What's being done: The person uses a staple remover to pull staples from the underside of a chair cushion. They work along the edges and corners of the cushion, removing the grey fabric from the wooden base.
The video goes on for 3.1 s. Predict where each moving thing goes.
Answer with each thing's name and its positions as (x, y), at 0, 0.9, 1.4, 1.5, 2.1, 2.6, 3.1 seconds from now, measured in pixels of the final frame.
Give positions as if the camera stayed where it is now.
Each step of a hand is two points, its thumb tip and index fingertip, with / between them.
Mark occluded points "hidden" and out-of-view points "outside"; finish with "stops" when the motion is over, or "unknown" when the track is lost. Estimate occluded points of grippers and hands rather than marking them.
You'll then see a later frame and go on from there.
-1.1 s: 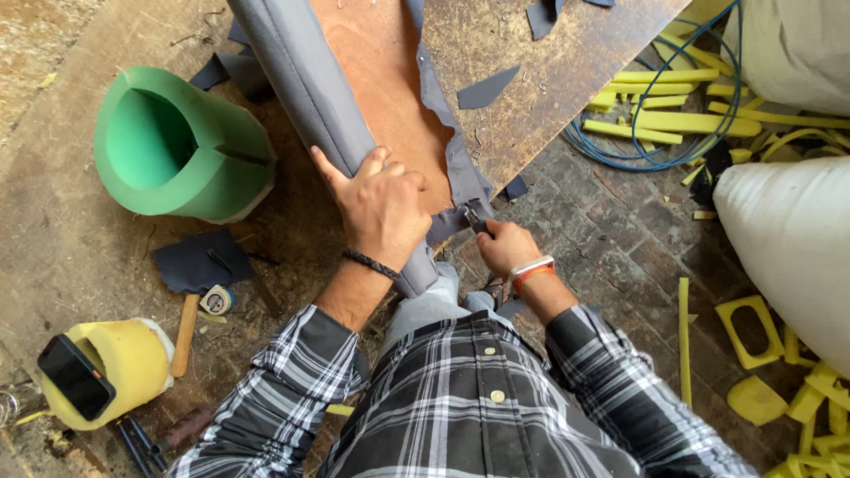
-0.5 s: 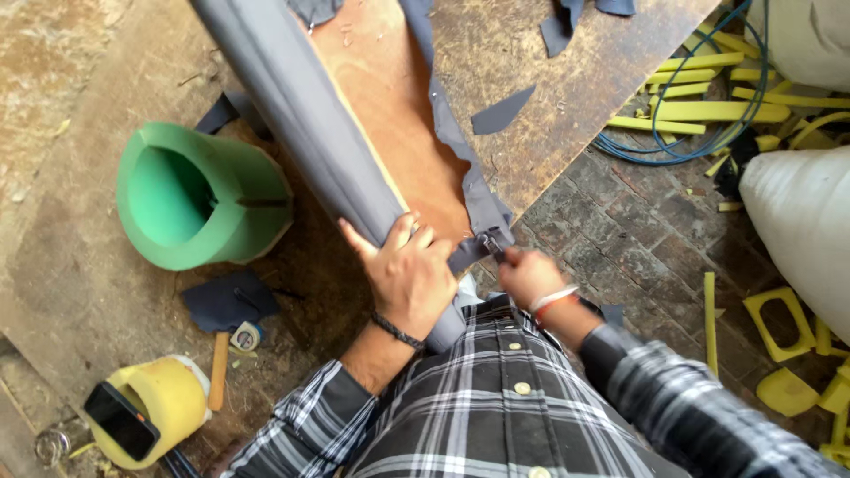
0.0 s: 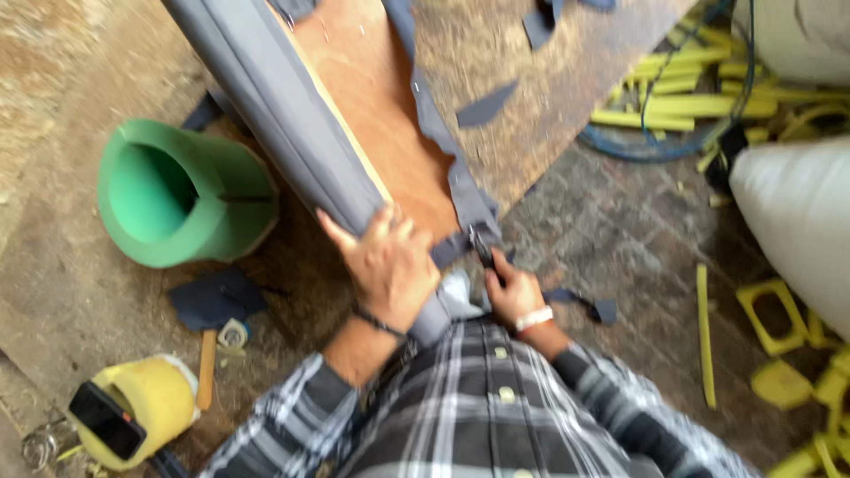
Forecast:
metal staple remover with black handle: (485, 256) (487, 259) (542, 226) (502, 224) (476, 253) (478, 255) (477, 238)
left hand: (421, 244)/(422, 247) (411, 233)/(418, 235) (415, 220)/(422, 226) stops
right hand: (485, 266)/(489, 240) (499, 264)/(501, 239) (539, 234)/(520, 225) (510, 245)/(509, 228) (478, 263)/(485, 243) (478, 266)/(486, 247) (481, 255)/(482, 244)

